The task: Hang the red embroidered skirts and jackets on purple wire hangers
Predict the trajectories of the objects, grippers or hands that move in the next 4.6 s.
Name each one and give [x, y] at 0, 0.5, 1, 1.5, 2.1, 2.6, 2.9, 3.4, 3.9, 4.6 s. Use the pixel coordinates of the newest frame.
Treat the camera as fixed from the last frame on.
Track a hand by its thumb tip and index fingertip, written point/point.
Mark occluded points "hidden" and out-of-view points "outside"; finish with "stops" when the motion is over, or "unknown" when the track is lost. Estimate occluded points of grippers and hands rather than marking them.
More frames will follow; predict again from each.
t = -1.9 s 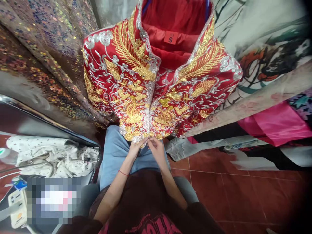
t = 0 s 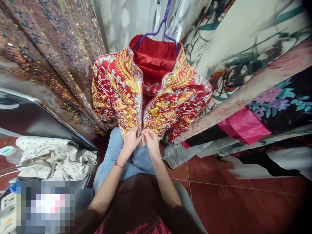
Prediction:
red and gold embroidered jacket: [150, 94] [148, 94] [149, 100] [148, 98] [146, 104] [148, 99] [148, 97] [147, 102] [148, 101] [148, 98]
left hand: [140, 135]/[139, 136] [140, 131]/[143, 132] [132, 133]/[135, 133] [143, 133]/[143, 131] [143, 127]/[140, 129] [114, 58]/[110, 66] [113, 56]/[104, 70] [111, 67]/[99, 80] [111, 68]/[98, 80] [142, 63]/[129, 64]
right hand: [143, 131]/[142, 134] [141, 126]/[140, 131] [131, 126]/[132, 130] [142, 109]/[139, 112] [150, 89]/[149, 97] [186, 74]/[189, 76] [186, 62]/[190, 75] [186, 69]/[196, 85] [185, 70]/[195, 85] [160, 87]/[159, 94]

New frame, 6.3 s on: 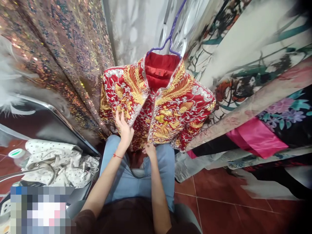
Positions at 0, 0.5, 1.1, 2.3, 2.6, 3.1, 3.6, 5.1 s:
red and gold embroidered jacket: [156, 104] [159, 107] [169, 111] [209, 134] [256, 143] [209, 157] [155, 145] [125, 116]
red embroidered skirt: [142, 124] [142, 124] [142, 124] [142, 130] [147, 127] [142, 127] [145, 113] [145, 113]
left hand: [130, 126]/[124, 111] [120, 94]/[114, 86] [107, 56]/[112, 54] [132, 68]/[131, 75] [131, 68]/[130, 73] [142, 77]/[139, 71] [146, 114]/[146, 108] [106, 103]/[114, 96]
right hand: [145, 142]/[144, 147] [167, 62]/[178, 61] [173, 71]/[174, 68] [238, 109]/[230, 116] outside outside [141, 109]/[144, 113] [116, 79]/[120, 78]

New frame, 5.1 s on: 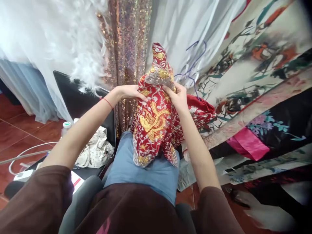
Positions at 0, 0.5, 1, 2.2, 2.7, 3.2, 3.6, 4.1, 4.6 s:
red and gold embroidered jacket: [154, 110] [87, 54] [64, 94] [82, 98] stops
red embroidered skirt: [195, 116] [195, 116] [195, 116] [171, 116] [175, 114] [180, 112] stops
left hand: [146, 98]/[151, 96] [80, 59]/[81, 57] [42, 100]/[45, 101] [151, 76]/[151, 73] [158, 82]/[151, 90] [161, 89]/[154, 94] [160, 100]/[155, 95] [163, 95]/[154, 96] [155, 100]/[156, 95]
right hand: [164, 85]/[162, 85] [96, 70]/[94, 69] [74, 106]/[62, 82] [132, 106]/[130, 109] [159, 101]/[159, 102] unknown

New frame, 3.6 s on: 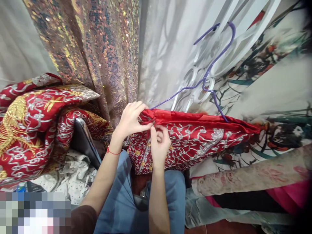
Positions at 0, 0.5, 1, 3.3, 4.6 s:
red embroidered skirt: [183, 140] [185, 139] [182, 142] [178, 143] [169, 145]
left hand: [153, 122]/[146, 114] [156, 115]/[145, 117] [146, 122]/[147, 115] [152, 115]/[145, 116] [133, 107]/[135, 108]
right hand: [152, 128]/[153, 127] [158, 117]/[154, 128] [160, 125]/[156, 133] [146, 148]/[142, 154] [258, 142]/[251, 141]

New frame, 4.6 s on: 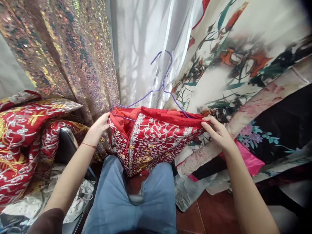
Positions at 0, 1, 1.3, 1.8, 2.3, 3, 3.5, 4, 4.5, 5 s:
red embroidered skirt: [154, 140] [140, 185] [132, 185] [120, 161] [114, 132] outside [17, 152] [27, 144] outside [23, 118]
left hand: [118, 113]/[119, 114] [101, 180]/[103, 174] [129, 160]/[124, 148] [95, 101]/[94, 108] unknown
right hand: [203, 123]/[202, 123] [166, 163]/[165, 162] [167, 167]/[161, 162] outside/[119, 198] [110, 106]/[114, 100] outside [7, 166]/outside [7, 172]/outside outside [36, 97]/[38, 83]

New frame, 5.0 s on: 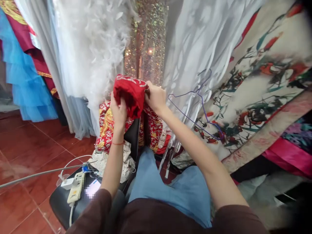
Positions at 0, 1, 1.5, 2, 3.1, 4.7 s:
red embroidered skirt: [134, 101] [179, 143] [184, 149] [181, 149] [200, 137] [181, 131]
right hand: [145, 91]/[144, 85] [201, 150]/[201, 151] [213, 153]/[206, 151] [206, 172]/[201, 161] [219, 112]/[213, 109] [208, 114]/[209, 114]

